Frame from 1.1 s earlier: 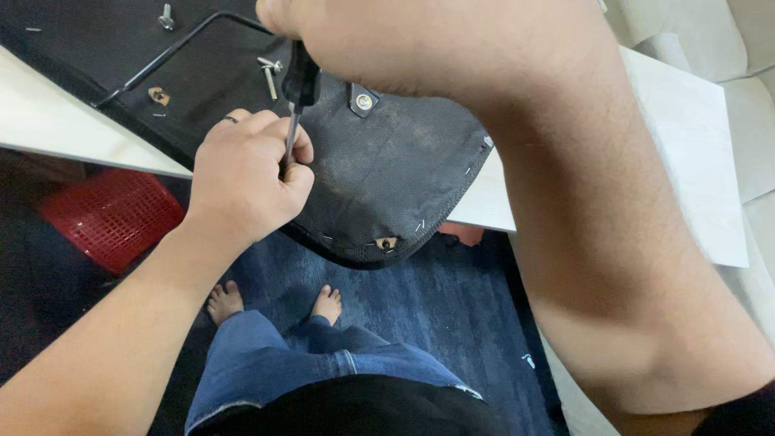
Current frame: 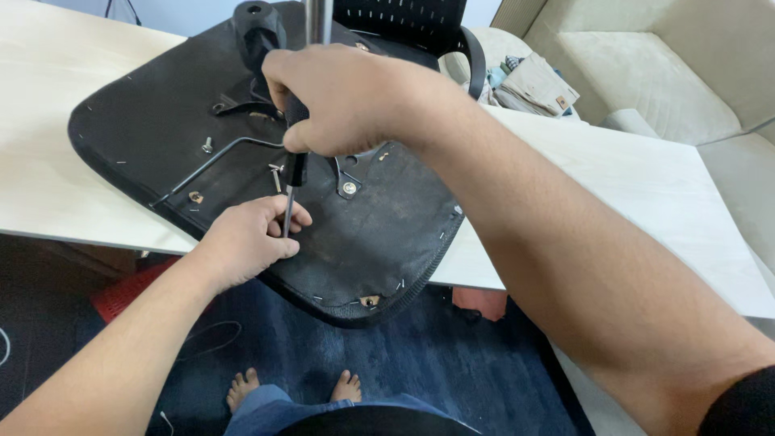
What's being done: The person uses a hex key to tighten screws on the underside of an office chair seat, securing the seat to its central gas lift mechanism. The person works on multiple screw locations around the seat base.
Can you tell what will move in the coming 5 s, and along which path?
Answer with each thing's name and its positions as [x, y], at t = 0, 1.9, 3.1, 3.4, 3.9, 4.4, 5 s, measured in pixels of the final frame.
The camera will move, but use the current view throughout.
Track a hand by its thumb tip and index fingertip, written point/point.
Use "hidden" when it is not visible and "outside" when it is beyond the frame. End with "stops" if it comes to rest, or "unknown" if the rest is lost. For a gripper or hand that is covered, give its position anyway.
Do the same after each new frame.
black-handled screwdriver: [294, 170] [296, 155] [279, 179] [292, 179] [282, 180] [277, 181] [268, 187]
left hand: [297, 249]/[302, 225] [297, 238]/[304, 214] [302, 264]/[302, 246] [301, 265]/[303, 249] [303, 265]/[302, 255] [298, 268]/[301, 255] [295, 272]/[300, 257]
right hand: [287, 135]/[295, 107] [304, 116]/[332, 125] [243, 151]/[214, 115] [259, 128]/[284, 110] [244, 125]/[255, 110] [225, 142]/[259, 96] [229, 150]/[180, 95]

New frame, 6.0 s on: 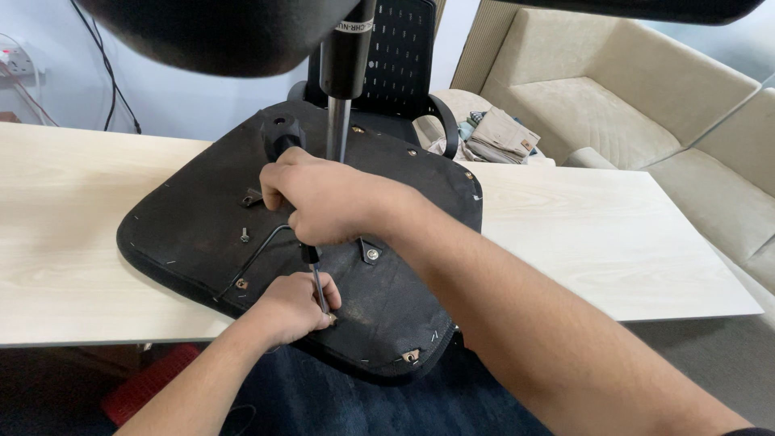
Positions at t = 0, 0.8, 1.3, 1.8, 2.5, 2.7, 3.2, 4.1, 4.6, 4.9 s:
black-handled screwdriver: [309, 251] [324, 246] [328, 248] [321, 256] [314, 256] [319, 253] [326, 249] [327, 256] [322, 263] [309, 270]
left hand: [328, 325]/[331, 313] [330, 325]/[333, 311] [332, 324]/[334, 310] [331, 324]/[333, 311] [331, 323]/[331, 311] [332, 324]/[332, 312] [334, 324]/[334, 314] [338, 317]/[333, 307] [344, 302]/[333, 297] [339, 270]/[325, 262]
right hand: [301, 222]/[273, 209] [300, 216]/[313, 191] [309, 220]/[318, 190] [295, 232]/[316, 208] [312, 239]/[292, 218] [284, 211]/[300, 195] [307, 216]/[325, 201] [297, 214]/[318, 203] [290, 223]/[315, 214] [324, 267]/[290, 223]

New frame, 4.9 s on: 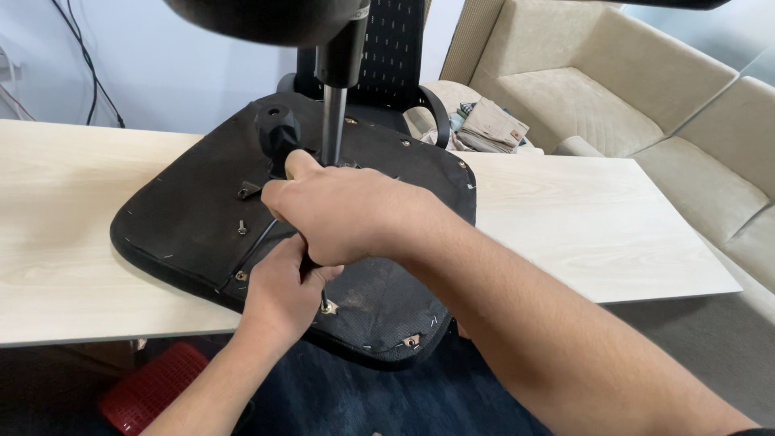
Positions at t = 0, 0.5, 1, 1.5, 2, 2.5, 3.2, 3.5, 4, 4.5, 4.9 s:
black-handled screwdriver: [310, 263] [318, 255] [326, 245] [314, 254] [306, 261] [304, 252] [303, 255] [307, 258] [313, 247] [321, 248] [322, 255]
black chair base with casters: [333, 12] [333, 12] [333, 12] [333, 12] [333, 12] [333, 12] [333, 12] [333, 12] [333, 12] [333, 12] outside
left hand: [340, 262]/[326, 255] [344, 252]/[328, 252] [344, 251]/[340, 231] [332, 252]/[324, 243] [317, 255]/[307, 241] [323, 253]/[314, 240] [313, 253]/[312, 236] [319, 243]/[317, 235] [330, 238]/[314, 233] [153, 31]/[255, 134] outside/[364, 97]
right hand: [327, 259]/[291, 215] [336, 260]/[316, 217] [336, 247]/[315, 212] [320, 253]/[301, 218] [300, 250]/[281, 204] [293, 238]/[300, 220] [276, 241]/[275, 213] [277, 230]/[287, 200] [293, 237]/[307, 205] [304, 228]/[300, 201] [323, 232]/[307, 224]

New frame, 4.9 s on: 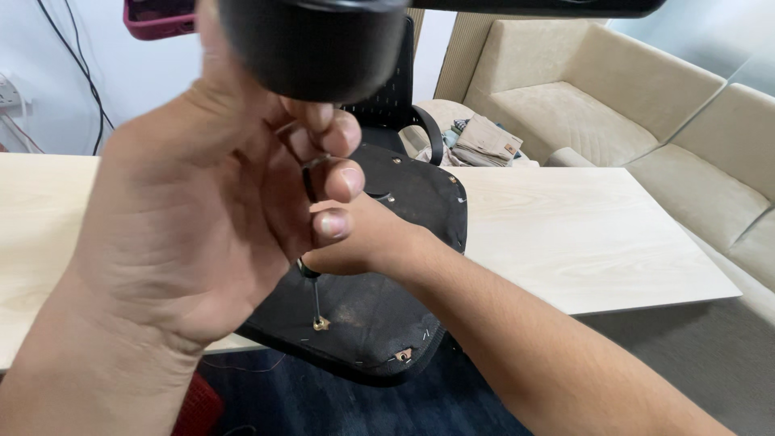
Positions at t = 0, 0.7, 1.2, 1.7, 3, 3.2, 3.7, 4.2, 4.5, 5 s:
black-handled screwdriver: [309, 266] [316, 247] [306, 246] [309, 246] [313, 234] [314, 244] [306, 270] [302, 262] [309, 258] [309, 251]
black chair base with casters: [333, 30] [535, 44] [535, 44] [535, 44] [535, 44] [535, 44] [535, 44] [535, 44] [535, 44] hidden
metal screw: [320, 323] [315, 315] [315, 316] [315, 318] [329, 313] [331, 309] [338, 307] stops
left hand: outside/[314, 119] [299, 227]/[296, 196] [307, 245]/[301, 232] [317, 246]/[314, 235] [329, 244]/[321, 237] [319, 250]/[319, 242] [326, 295]/[331, 293] stops
right hand: [308, 244]/[294, 237] [299, 215]/[312, 195] [285, 218]/[300, 203] [287, 223]/[306, 204] [315, 232]/[293, 208] [301, 222]/[308, 208] [281, 248]/[284, 223] [278, 247]/[268, 220] [288, 229]/[266, 203] [293, 225]/[268, 186]

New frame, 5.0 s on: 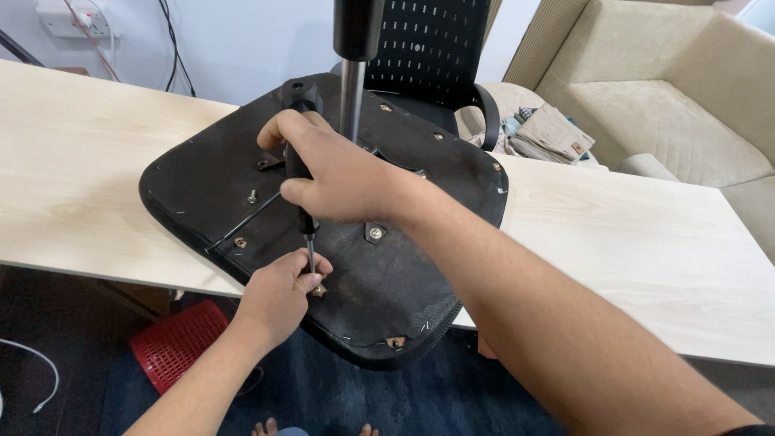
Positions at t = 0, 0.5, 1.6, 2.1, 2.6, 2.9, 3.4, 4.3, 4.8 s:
black-handled screwdriver: [305, 218] [319, 212] [311, 214] [308, 218] [306, 220] [317, 214] [323, 215] [322, 229] [308, 226]
left hand: [316, 272]/[323, 271] [318, 273]/[325, 270] [319, 274]/[325, 271] [317, 280]/[324, 271] [318, 281]/[324, 271] [317, 284]/[323, 271] [316, 287]/[322, 268] stops
right hand: [285, 185]/[262, 138] [305, 180]/[290, 128] [305, 184]/[266, 134] [293, 188]/[259, 145] [297, 192]/[265, 153] [298, 177]/[310, 143] [334, 197]/[331, 162] [317, 181]/[315, 155] [280, 184]/[281, 164]

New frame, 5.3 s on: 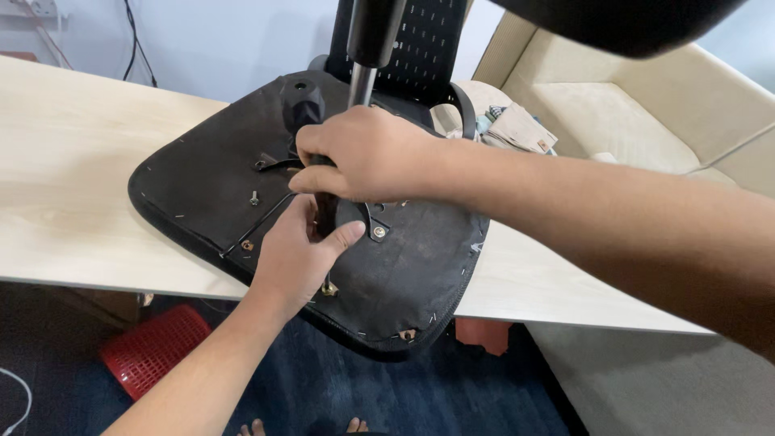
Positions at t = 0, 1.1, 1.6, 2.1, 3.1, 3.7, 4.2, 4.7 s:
black-handled screwdriver: [325, 216] [315, 215] [316, 211] [327, 211] [352, 266] [363, 306] [308, 298] [303, 302]
black office chair seat with gas lift: [315, 208] [315, 208] [315, 208] [315, 208] [307, 202] [305, 202] [289, 189] [289, 189]
metal screw: [328, 289] [328, 288] [320, 292] [317, 289] [310, 289] [310, 289] hidden hidden
left hand: [355, 230]/[334, 225] [338, 269]/[333, 273] [335, 276]/[331, 278] [333, 277]/[329, 273] [242, 230]/[246, 225] [247, 240]/[257, 238] [247, 241]/[262, 229] [249, 244]/[264, 234]
right hand: [304, 188]/[325, 169] [288, 192]/[285, 140] [306, 197]/[281, 130] [318, 202]/[313, 139] [305, 225]/[316, 211] [315, 243]/[313, 216] [255, 242]/[267, 239] [242, 243]/[260, 250]

